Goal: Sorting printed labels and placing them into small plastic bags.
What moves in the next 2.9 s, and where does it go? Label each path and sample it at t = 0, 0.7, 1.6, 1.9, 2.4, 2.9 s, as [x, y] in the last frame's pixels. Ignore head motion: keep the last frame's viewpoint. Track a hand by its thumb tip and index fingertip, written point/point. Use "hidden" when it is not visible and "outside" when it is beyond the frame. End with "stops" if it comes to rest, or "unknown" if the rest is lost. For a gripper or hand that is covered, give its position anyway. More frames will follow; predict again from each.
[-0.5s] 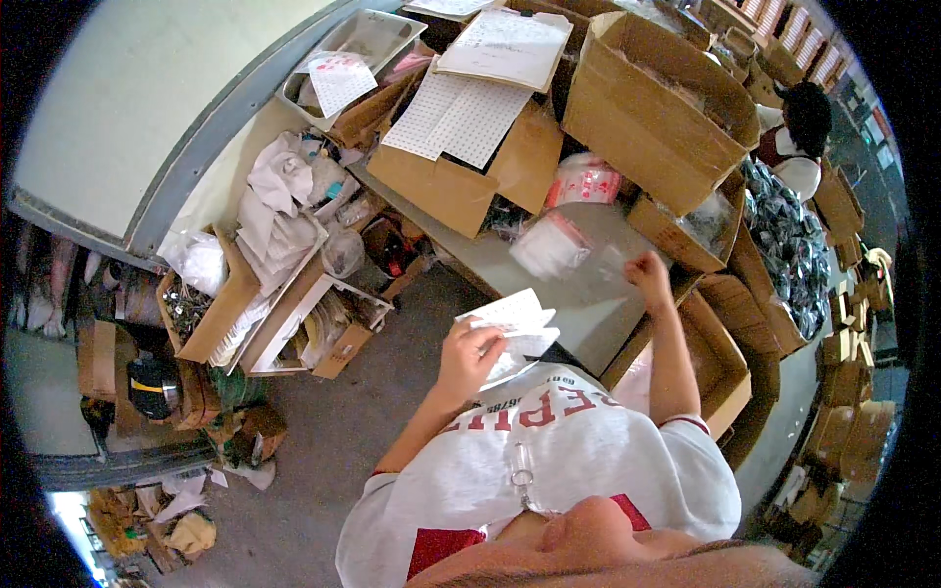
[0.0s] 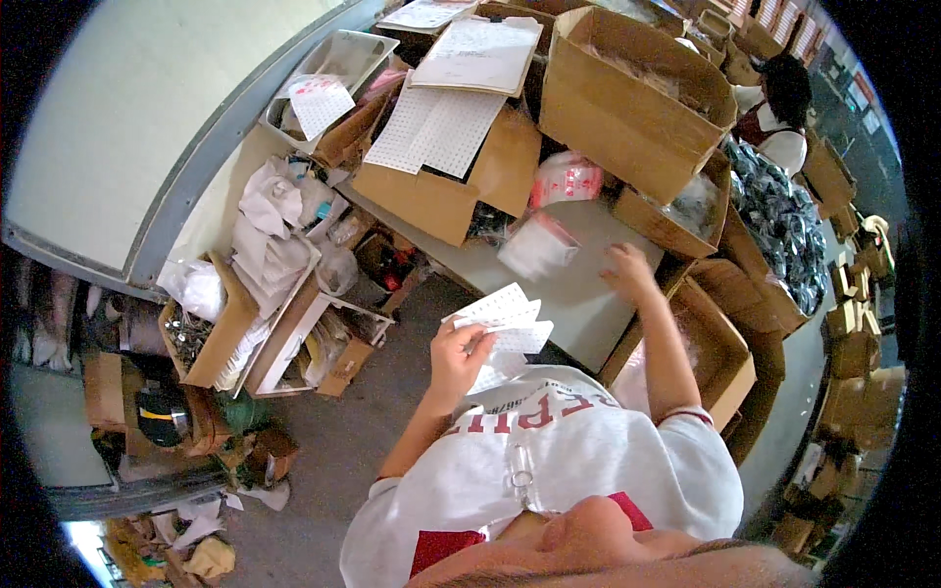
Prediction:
stack of clear zip bags: [538, 247] [550, 262] [558, 266] stops
left hand: [492, 337]/[484, 330] [478, 338]/[465, 329] [496, 348]/[485, 342] [495, 345]/[490, 338] [507, 347]/[502, 333] [505, 341]/[498, 329]
right hand: [600, 276]/[604, 250] [557, 299]/[563, 277] [538, 350]/[539, 340] [544, 345]/[546, 337] [551, 337]/[554, 332] [548, 329]/[550, 319]

